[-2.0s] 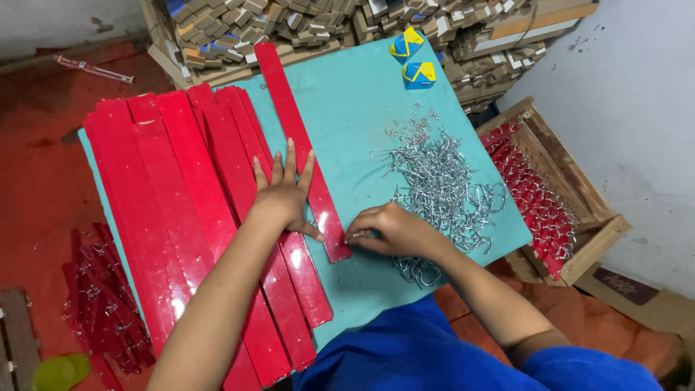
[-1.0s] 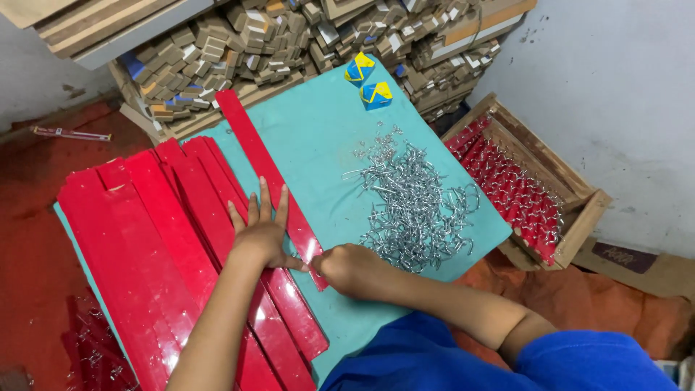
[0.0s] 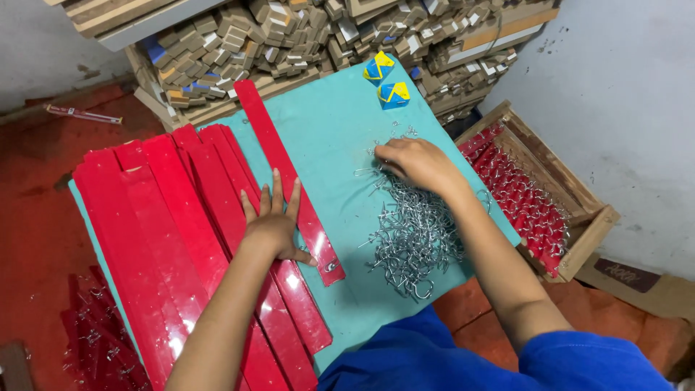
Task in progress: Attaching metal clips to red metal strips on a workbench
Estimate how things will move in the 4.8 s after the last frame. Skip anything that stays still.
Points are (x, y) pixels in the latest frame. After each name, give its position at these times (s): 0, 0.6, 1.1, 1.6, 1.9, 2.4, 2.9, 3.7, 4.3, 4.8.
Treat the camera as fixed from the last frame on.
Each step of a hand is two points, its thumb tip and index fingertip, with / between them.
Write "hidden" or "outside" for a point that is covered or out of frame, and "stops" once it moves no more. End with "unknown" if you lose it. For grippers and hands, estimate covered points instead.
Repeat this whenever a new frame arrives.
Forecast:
metal hook clip: hidden (327, 211) (321, 218) (317, 217) (304, 221) stops
right hand: (385, 165)/(380, 163) (332, 212)/(318, 210) (324, 220)/(319, 217) (321, 223)/(319, 218) (316, 220)/(314, 221) (314, 233)/(312, 219) (393, 164)/(394, 158) (391, 158)/(389, 154) (387, 154)/(382, 144) (380, 184)/(374, 174)

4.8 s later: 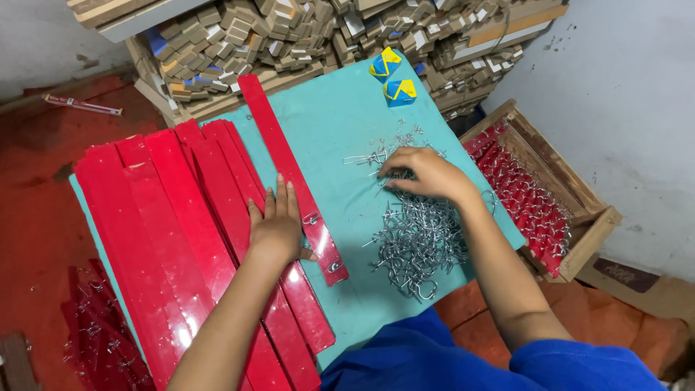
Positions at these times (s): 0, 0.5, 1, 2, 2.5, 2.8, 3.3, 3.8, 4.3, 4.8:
metal hook clip: hidden hidden hidden (383, 191) (380, 193) (349, 191) (309, 164) (300, 159) (291, 163) (283, 172)
right hand: (385, 183)/(379, 172) (384, 215)/(382, 199) (380, 228)/(378, 224) (386, 190)/(382, 187) (385, 194)/(376, 182) (349, 185)/(338, 188) (300, 172)/(294, 158) (294, 169)/(292, 164) (293, 170)/(293, 164) (287, 175)/(291, 172)

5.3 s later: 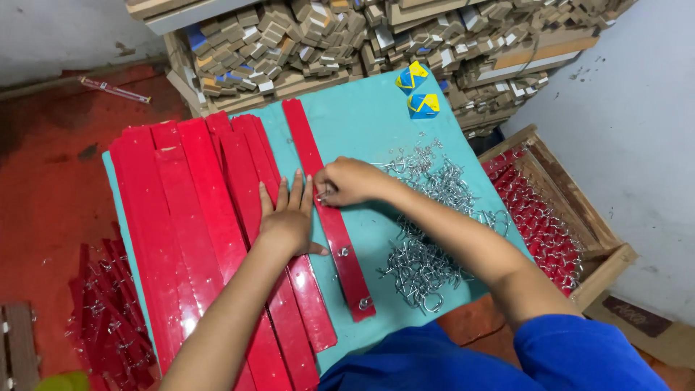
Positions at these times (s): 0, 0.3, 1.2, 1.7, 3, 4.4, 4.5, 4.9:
metal hook clip: hidden hidden (328, 157) (322, 150) (310, 151) stops
metal hook clip: hidden hidden hidden hidden hidden (390, 186) (395, 174) (403, 176)
left hand: (326, 256)/(307, 180) (321, 257)/(308, 183) (294, 231)/(310, 178) stops
right hand: (324, 203)/(325, 198) (375, 199)/(375, 187) (330, 158)/(328, 153) (322, 153)/(322, 150) (312, 159)/(310, 150) (390, 188)/(387, 186) (397, 179)/(392, 173) (404, 178)/(399, 173)

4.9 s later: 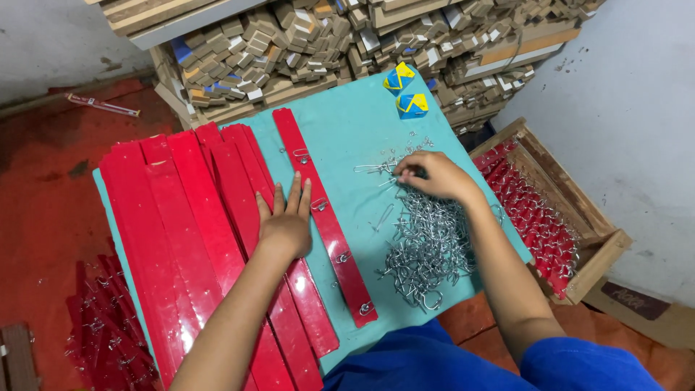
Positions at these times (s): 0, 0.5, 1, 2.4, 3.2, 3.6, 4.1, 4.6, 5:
metal hook clip: (365, 308) (365, 308) (365, 308) (365, 308) (365, 308) (372, 305) (391, 308) stops
metal hook clip: (341, 258) (341, 258) (341, 258) (341, 258) (341, 258) (347, 256) (360, 261) stops
metal hook clip: (399, 177) (384, 169) (332, 139) (288, 115) (287, 116) (284, 117) (280, 115) (257, 103) (258, 99)
left hand: (293, 238)/(304, 185) (293, 238)/(305, 185) (295, 238)/(306, 185) (290, 238)/(306, 185) (299, 227)/(306, 183) (310, 220)/(313, 179) (309, 182)/(295, 167) (298, 151)/(280, 152) (297, 151)/(283, 150)
right hand: (399, 179)/(394, 174) (384, 166)/(382, 170) (327, 135)/(326, 135) (290, 113)/(286, 111) (288, 100)/(299, 119) (278, 103)/(295, 117) (273, 102)/(288, 114) (256, 90)/(263, 91) (304, 146)/(307, 163)

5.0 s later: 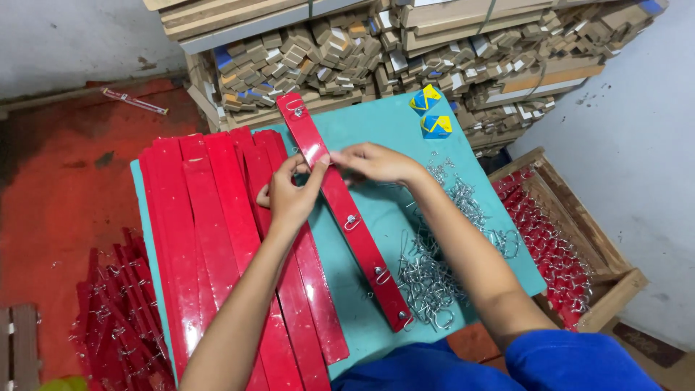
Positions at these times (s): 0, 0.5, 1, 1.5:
red metal strip: (345, 212) (342, 206) (365, 154) (356, 150)
metal hook clip: (405, 318) (396, 319) (368, 273) (366, 270)
metal hook clip: (381, 275) (374, 271) (369, 217) (362, 217)
metal hook clip: (351, 222) (345, 218) (366, 157) (355, 157)
metal hook clip: (327, 161) (326, 157) (372, 96) (357, 93)
metal hook clip: (295, 108) (298, 101) (373, 37) (353, 30)
left hand: (327, 159)/(314, 157) (325, 154)/(306, 150) (383, 227)/(347, 178) (369, 228)/(352, 205)
right hand: (333, 155)/(332, 171) (350, 214)/(345, 204) (370, 152)/(364, 149) (358, 151)/(353, 141)

